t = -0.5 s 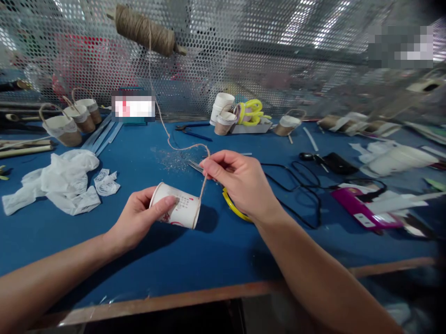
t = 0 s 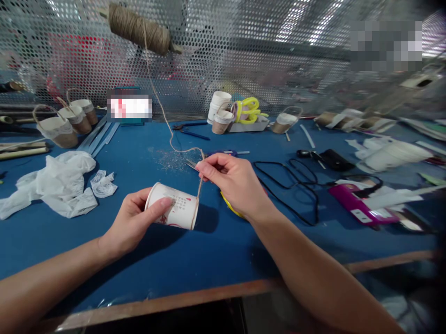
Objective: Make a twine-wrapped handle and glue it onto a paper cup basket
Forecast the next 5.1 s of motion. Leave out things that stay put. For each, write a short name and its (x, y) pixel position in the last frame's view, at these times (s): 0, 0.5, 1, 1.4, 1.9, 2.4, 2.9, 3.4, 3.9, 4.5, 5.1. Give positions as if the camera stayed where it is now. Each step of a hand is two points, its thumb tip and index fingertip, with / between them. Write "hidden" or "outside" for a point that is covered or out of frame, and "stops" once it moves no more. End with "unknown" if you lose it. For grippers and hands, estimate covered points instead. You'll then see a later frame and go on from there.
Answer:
white printed paper cup: (173, 207) (172, 206) (169, 205) (168, 202) (165, 194) (162, 187) (164, 187) (164, 187) (165, 186) (164, 189) (163, 190)
strand of jute twine: (171, 135) (168, 137) (165, 138) (165, 138) (163, 138) stops
left hand: (171, 200)/(175, 201) (170, 200)/(174, 202) (167, 198)/(171, 199) (166, 195)/(169, 196) (164, 188)/(166, 188) (160, 184)/(164, 181) (161, 184)/(165, 183) (161, 184)/(165, 184) (161, 183)/(167, 182) (166, 183)/(168, 188) (166, 183)/(170, 187)
right hand: (196, 165)/(198, 172) (193, 169)/(195, 177) (190, 174)/(193, 183) (186, 178)/(188, 186) (186, 178)/(187, 180) (182, 198)/(184, 197) (186, 198)/(186, 202) (187, 198)/(187, 202) (188, 198)/(188, 202) (187, 199)/(187, 204) (189, 183)/(189, 187)

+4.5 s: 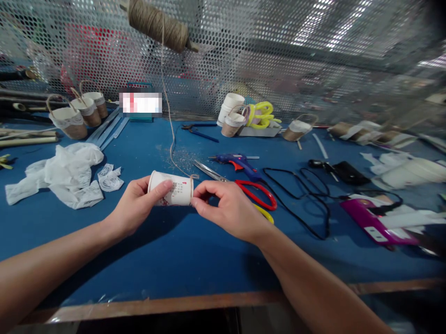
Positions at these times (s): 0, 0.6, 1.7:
white printed paper cup: (171, 188) (171, 189) (175, 198)
left hand: (174, 183)/(176, 188) (174, 183)/(177, 186) (178, 193)/(181, 196)
right hand: (194, 200)/(193, 206) (198, 184)/(197, 189) (193, 187)/(194, 188)

